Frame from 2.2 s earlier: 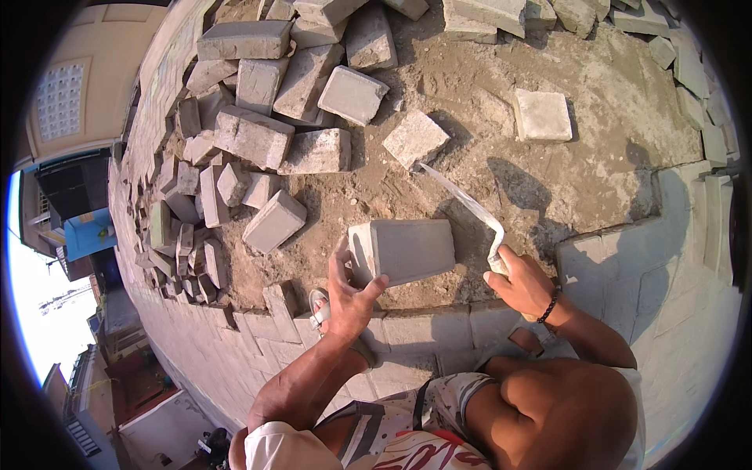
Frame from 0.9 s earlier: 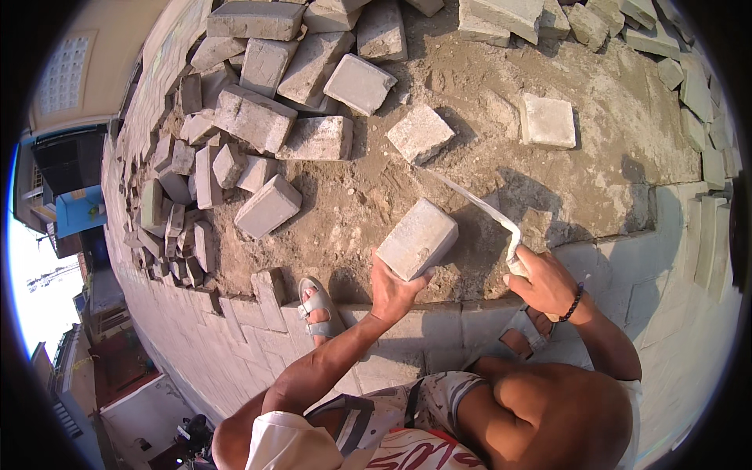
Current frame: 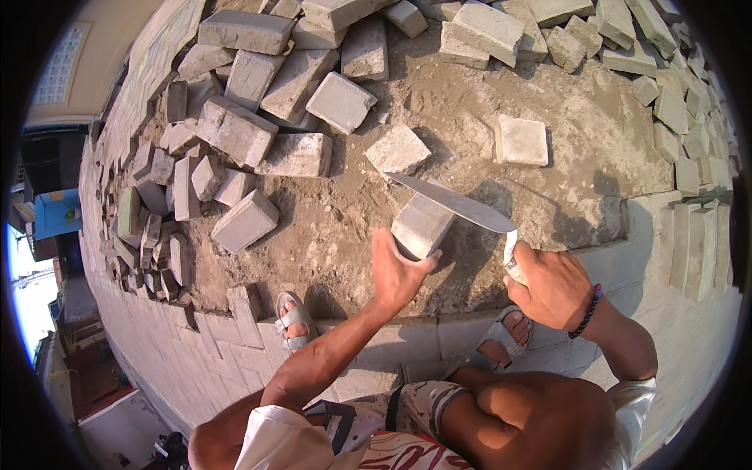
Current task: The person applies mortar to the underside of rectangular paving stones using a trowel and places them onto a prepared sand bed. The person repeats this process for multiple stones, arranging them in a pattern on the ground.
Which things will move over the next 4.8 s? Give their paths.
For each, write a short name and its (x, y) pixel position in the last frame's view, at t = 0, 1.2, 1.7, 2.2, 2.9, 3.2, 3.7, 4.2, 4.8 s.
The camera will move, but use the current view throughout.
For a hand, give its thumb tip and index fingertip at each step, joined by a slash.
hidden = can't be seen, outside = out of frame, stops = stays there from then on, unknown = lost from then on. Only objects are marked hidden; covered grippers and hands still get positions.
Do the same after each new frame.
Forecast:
metal trowel: (476, 211) (439, 261) (458, 250) (463, 255) (465, 253) (512, 220) (503, 191) (535, 190) (479, 210)
gray rectangular paving stone: (423, 223) (395, 274) (373, 282) (356, 283) (375, 282) (373, 285) (399, 244) (437, 244) (413, 246)
left hand: (439, 255)/(406, 234) (410, 291)/(392, 234) (409, 284)/(397, 262) (351, 314)/(338, 265) (371, 319)/(349, 271) (361, 290)/(367, 267) (372, 244)/(402, 236) (422, 234)/(435, 223) (394, 226)/(422, 223)
right hand: (513, 289)/(524, 271) (442, 308)/(451, 305) (448, 304)/(454, 304) (465, 322)/(473, 312) (477, 303)/(483, 288) (499, 288)/(504, 271) (500, 249)/(508, 235) (500, 257)/(495, 258) (478, 278)/(479, 249)

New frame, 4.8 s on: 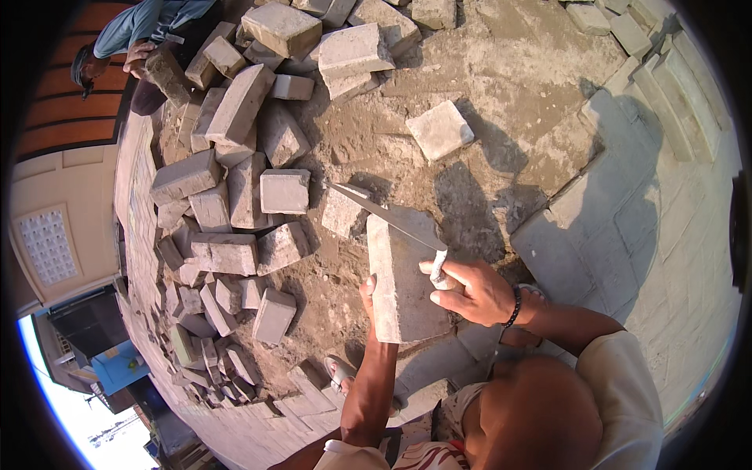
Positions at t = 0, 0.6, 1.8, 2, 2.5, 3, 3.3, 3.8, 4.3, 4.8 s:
metal trowel: (411, 234) (512, 162) (627, 254) (628, 237) (551, 209) (542, 206) (529, 212) (461, 240) (440, 243) (440, 264)
gray rectangular paving stone: (405, 276) (403, 258) (655, 120) stops
stained rectangular paving stone: (224, 253) (224, 253) (224, 253) (224, 253) (224, 253) (222, 253) (222, 275) (324, 329) (370, 306) (374, 301)
left hand: (365, 277)/(396, 257) (388, 257)/(407, 234) (655, 126)/(682, 105) (546, 201)/(549, 164) (292, 245)/(270, 250) (262, 233)/(237, 269) (246, 274)/(230, 283) (334, 344)/(307, 309) (395, 328)/(331, 291) (412, 318)/(333, 294)
right hand: (440, 293)/(432, 266) (523, 225)/(531, 214) (590, 281)/(592, 277) (586, 272)/(587, 267) (533, 273)/(534, 259) (538, 270)/(539, 259) (524, 276)/(523, 264) (480, 295)/(483, 276) (463, 312)/(465, 295) (460, 305)/(466, 291)

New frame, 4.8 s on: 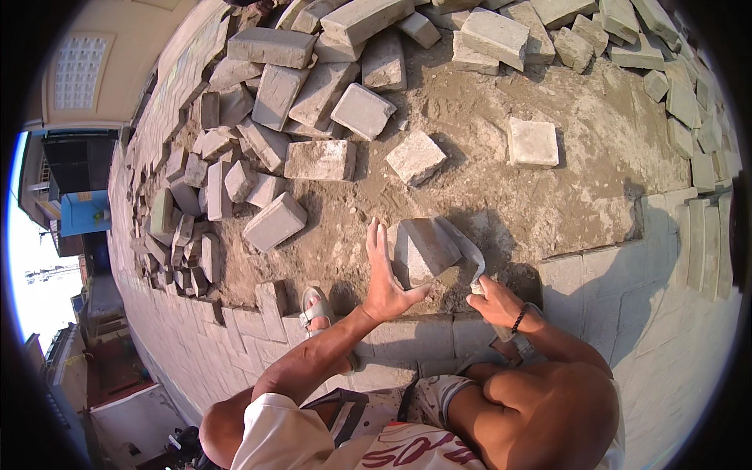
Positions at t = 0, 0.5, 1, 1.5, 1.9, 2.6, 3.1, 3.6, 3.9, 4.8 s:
metal trowel: (470, 253) (495, 241) (492, 275) (486, 246) (502, 250) (518, 194) (470, 277) (474, 244) (476, 233) (440, 271)
stained rectangular paving stone: (425, 249) (420, 247) (450, 219) (443, 200) (452, 209) (449, 219) (444, 219) (424, 240) (430, 234) (426, 233)
left hand: (430, 287)/(374, 225) (450, 289)/(385, 218) (466, 254)/(432, 184) (460, 238)/(434, 167) (460, 266)/(447, 183) (451, 267)/(439, 184) (446, 269)/(435, 186) (399, 290)/(398, 227) (417, 268)/(393, 225) (410, 284)/(384, 239)
right hand: (470, 298)/(479, 289) (504, 292)/(509, 276) (540, 286)/(542, 273) (538, 257)/(540, 239) (543, 272)/(543, 249) (534, 253)/(541, 240) (522, 295)/(530, 278) (500, 301)/(503, 289) (494, 279)/(501, 274) (477, 319)/(483, 311)

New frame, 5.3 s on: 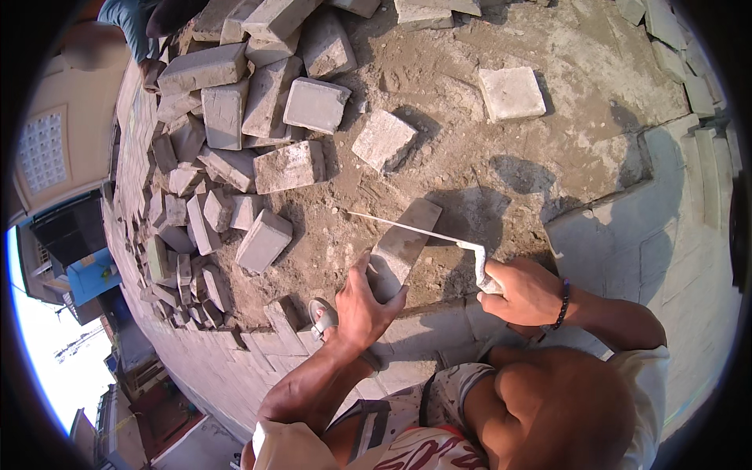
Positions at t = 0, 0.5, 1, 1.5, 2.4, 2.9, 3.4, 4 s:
metal trowel: (437, 236) (430, 251) (454, 213) (446, 216) (433, 241) (446, 248) (487, 212) (474, 165)
stained rectangular paving stone: (403, 244) (403, 245) (403, 250) (390, 268) (390, 281) (400, 281) (395, 282) (402, 247)
left hand: (405, 291)/(364, 253) (402, 294)/(363, 255) (395, 310)/(393, 279) (373, 329)/(385, 294) (377, 281)/(380, 266) (394, 299)/(386, 265) (387, 285)/(398, 260) (372, 213)/(408, 201)
right hand: (487, 300)/(492, 286) (475, 295)/(482, 283) (481, 270)/(487, 260) (473, 274)/(482, 260) (459, 298)/(468, 289) (466, 294)/(475, 290) (486, 274)/(497, 265) (487, 230)/(495, 220)

